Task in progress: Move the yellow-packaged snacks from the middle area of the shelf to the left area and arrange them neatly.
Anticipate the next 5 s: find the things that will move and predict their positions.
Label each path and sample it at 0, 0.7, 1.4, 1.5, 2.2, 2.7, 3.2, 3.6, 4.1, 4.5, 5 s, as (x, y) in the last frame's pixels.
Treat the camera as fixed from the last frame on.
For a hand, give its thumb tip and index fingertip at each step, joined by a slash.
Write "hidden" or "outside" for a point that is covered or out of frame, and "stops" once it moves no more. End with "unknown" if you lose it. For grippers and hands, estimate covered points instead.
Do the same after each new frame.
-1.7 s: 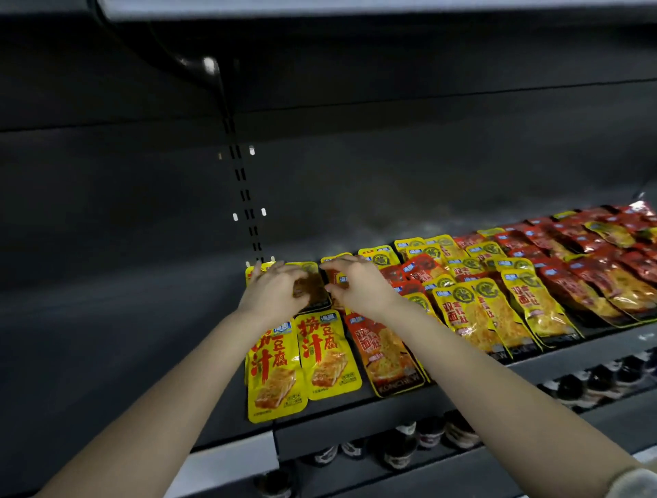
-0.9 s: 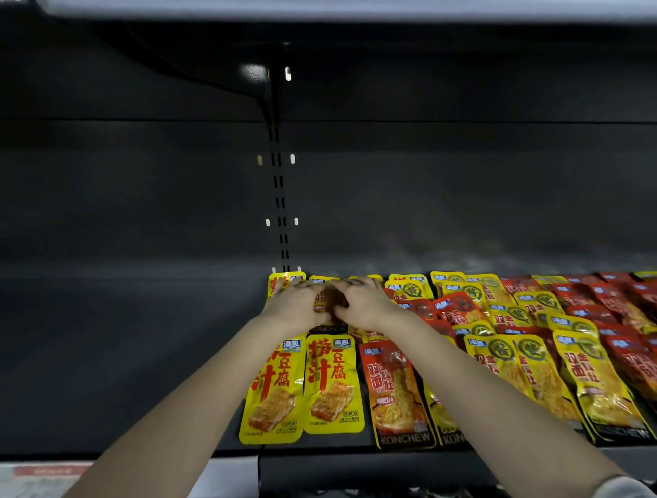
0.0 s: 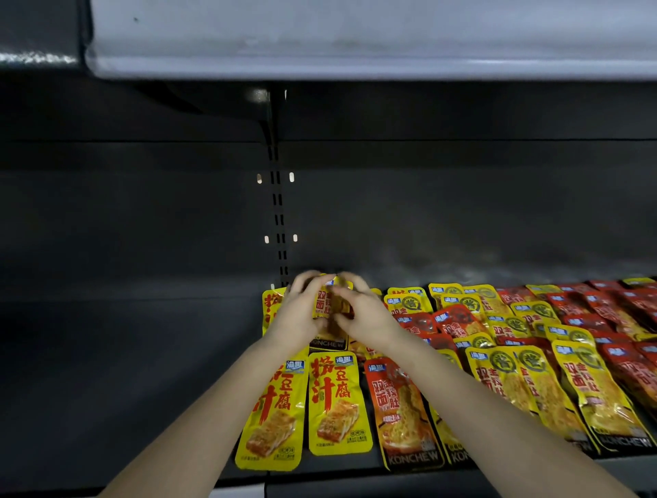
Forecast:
yellow KONCHEW snack packet: (331, 311) (423, 280) (502, 344) (492, 340) hidden hidden hidden hidden hidden hidden hidden
yellow tofu snack packet: hidden hidden hidden hidden hidden hidden hidden (408, 300) (408, 296) (411, 280) (360, 264)
left hand: (326, 320)/(333, 275) (410, 277)/(407, 225) (491, 334)/(490, 311) (483, 332)/(481, 308) (350, 310)/(356, 300) (387, 302)/(386, 283) (388, 298)/(390, 293) (394, 312)/(393, 312) (395, 293)/(388, 292) (395, 271)/(386, 261) (344, 249)/(339, 240)
right hand: (337, 313)/(330, 285) (425, 282)/(413, 246) (509, 346)/(484, 327) (502, 335)/(478, 318) (412, 301)/(396, 283) (419, 304)/(403, 280) (426, 296)/(411, 282) (432, 304)/(424, 308) (430, 307)/(420, 308) (431, 285)/(441, 251) (376, 266)/(376, 258)

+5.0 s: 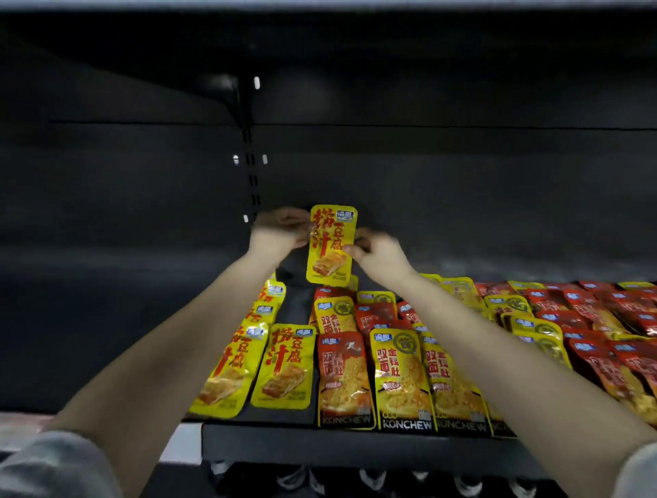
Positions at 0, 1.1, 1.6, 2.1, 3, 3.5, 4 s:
yellow tofu snack packet: (332, 244) (307, 275) (299, 289) (303, 282) stops
yellow tofu snack packet: (285, 367) (285, 367) (285, 367) (285, 367) (285, 367) (291, 365) (295, 333)
left hand: (314, 228)/(310, 219) (288, 250)/(289, 256) (276, 266)/(279, 271) (241, 280)/(238, 279) (293, 318)/(296, 306) (294, 318)/(290, 318) (294, 290)/(289, 292)
right hand: (346, 247)/(349, 240) (318, 282)/(321, 285) (314, 293)/(317, 300) (269, 300)/(273, 290) (312, 312)/(310, 305) (319, 330)/(316, 317) (323, 307)/(322, 292)

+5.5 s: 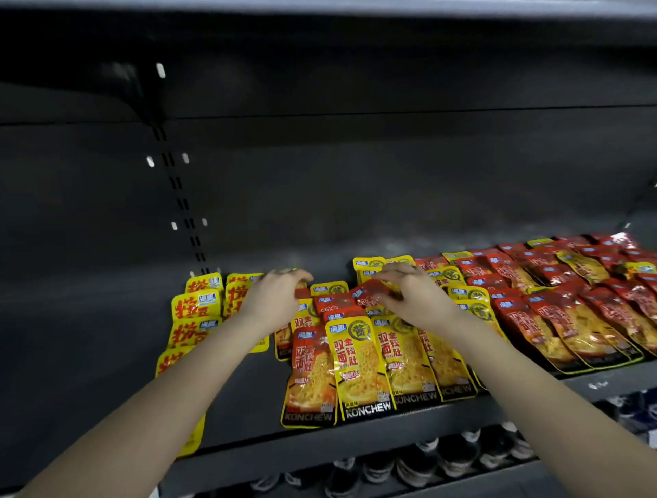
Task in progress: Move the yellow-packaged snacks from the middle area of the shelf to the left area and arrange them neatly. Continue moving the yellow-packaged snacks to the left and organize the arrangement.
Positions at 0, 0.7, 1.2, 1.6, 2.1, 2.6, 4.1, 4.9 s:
yellow tofu snack packet: (639, 270) (639, 270) (639, 270) (639, 270) (639, 270) (639, 270) (639, 270) (629, 234)
left hand: (282, 295)/(310, 273) (411, 263)/(411, 261) (496, 267)/(495, 262) (575, 313)/(535, 280) (539, 278)/(528, 271) (516, 248)/(518, 252) (616, 262)/(607, 259) (603, 204)/(594, 201)
right hand: (375, 295)/(370, 274) (469, 292)/(464, 276) (564, 280)/(543, 267) (574, 289)/(551, 280) (553, 286)/(545, 291) (553, 251)/(543, 252) (641, 258)/(630, 260) (622, 197)/(612, 199)

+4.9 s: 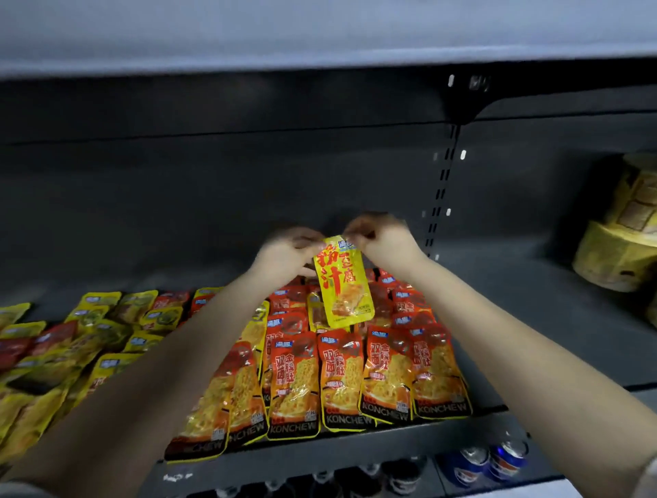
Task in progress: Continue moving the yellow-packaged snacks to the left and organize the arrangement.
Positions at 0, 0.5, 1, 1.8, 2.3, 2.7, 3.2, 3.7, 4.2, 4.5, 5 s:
yellow tofu snack packet: (343, 281) (147, 324) outside outside outside outside outside outside stops
yellow KONCHEW snack packet: outside outside outside outside outside outside outside outside outside outside (30, 412)
yellow KONCHEW snack packet: outside outside outside outside outside outside outside outside outside outside (9, 345)
left hand: (324, 244)/(324, 239) (117, 284)/(117, 280) outside outside outside outside outside outside outside outside outside/(29, 336)
right hand: (350, 235)/(343, 236) (168, 277)/(164, 276) outside outside outside outside outside outside outside outside outside/(24, 346)

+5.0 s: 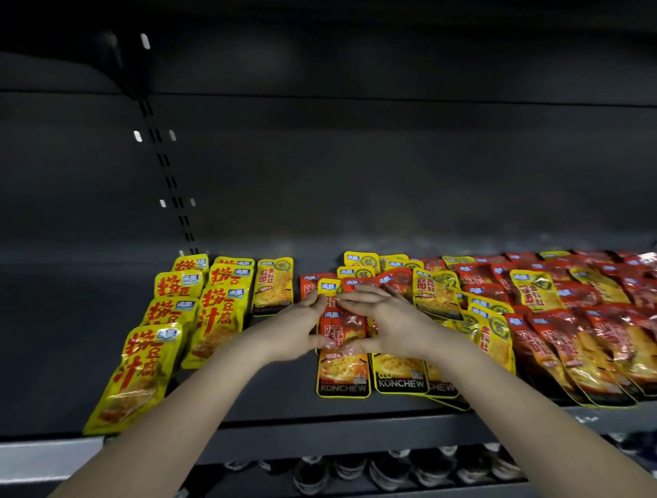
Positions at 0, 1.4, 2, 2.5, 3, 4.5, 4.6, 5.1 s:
yellow KONCHEW snack packet: (493, 344) (500, 353) (521, 333) (440, 275) (268, 289) (265, 302) (265, 286) (265, 286)
yellow KONCHEW snack packet: (398, 354) (410, 348) stops
red KONCHEW snack packet: (343, 354) (362, 350) stops
yellow KONCHEW snack packet: (331, 294) (345, 290) stops
left hand: (335, 337)/(329, 287) (488, 333)/(492, 304) (534, 287)/(523, 283) (417, 249)/(412, 232) (262, 281)/(249, 241) (260, 294)/(255, 256) (268, 299)/(265, 259) (376, 318)/(377, 279)
right hand: (343, 349)/(334, 297) (512, 361)/(501, 306) (525, 311)/(527, 312) (451, 254)/(455, 257) (288, 270)/(291, 272) (298, 292)/(298, 277) (310, 295)/(305, 279) (418, 303)/(408, 288)

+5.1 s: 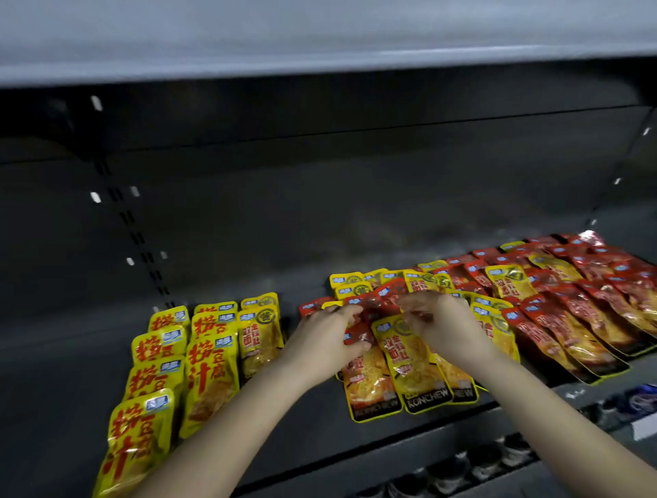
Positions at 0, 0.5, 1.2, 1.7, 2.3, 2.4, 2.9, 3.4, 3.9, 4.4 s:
yellow KONCHEW snack packet: (411, 362) (414, 368) (397, 342) (303, 358) (266, 363) stops
left hand: (372, 339)/(365, 299) (409, 361)/(402, 303) (376, 332)/(392, 286) (282, 350)/(299, 301) (263, 364)/(272, 317) (262, 363)/(269, 318) (254, 356)/(263, 316) (267, 343)/(275, 307) (406, 323)/(409, 285) (441, 303)/(425, 268)
right hand: (408, 315)/(396, 302) (410, 360)/(399, 319) (398, 335)/(385, 294) (310, 358)/(285, 323) (268, 368)/(253, 333) (264, 369)/(255, 335) (262, 375)/(268, 353) (276, 356)/(280, 339) (420, 325)/(411, 313) (471, 321)/(441, 294)

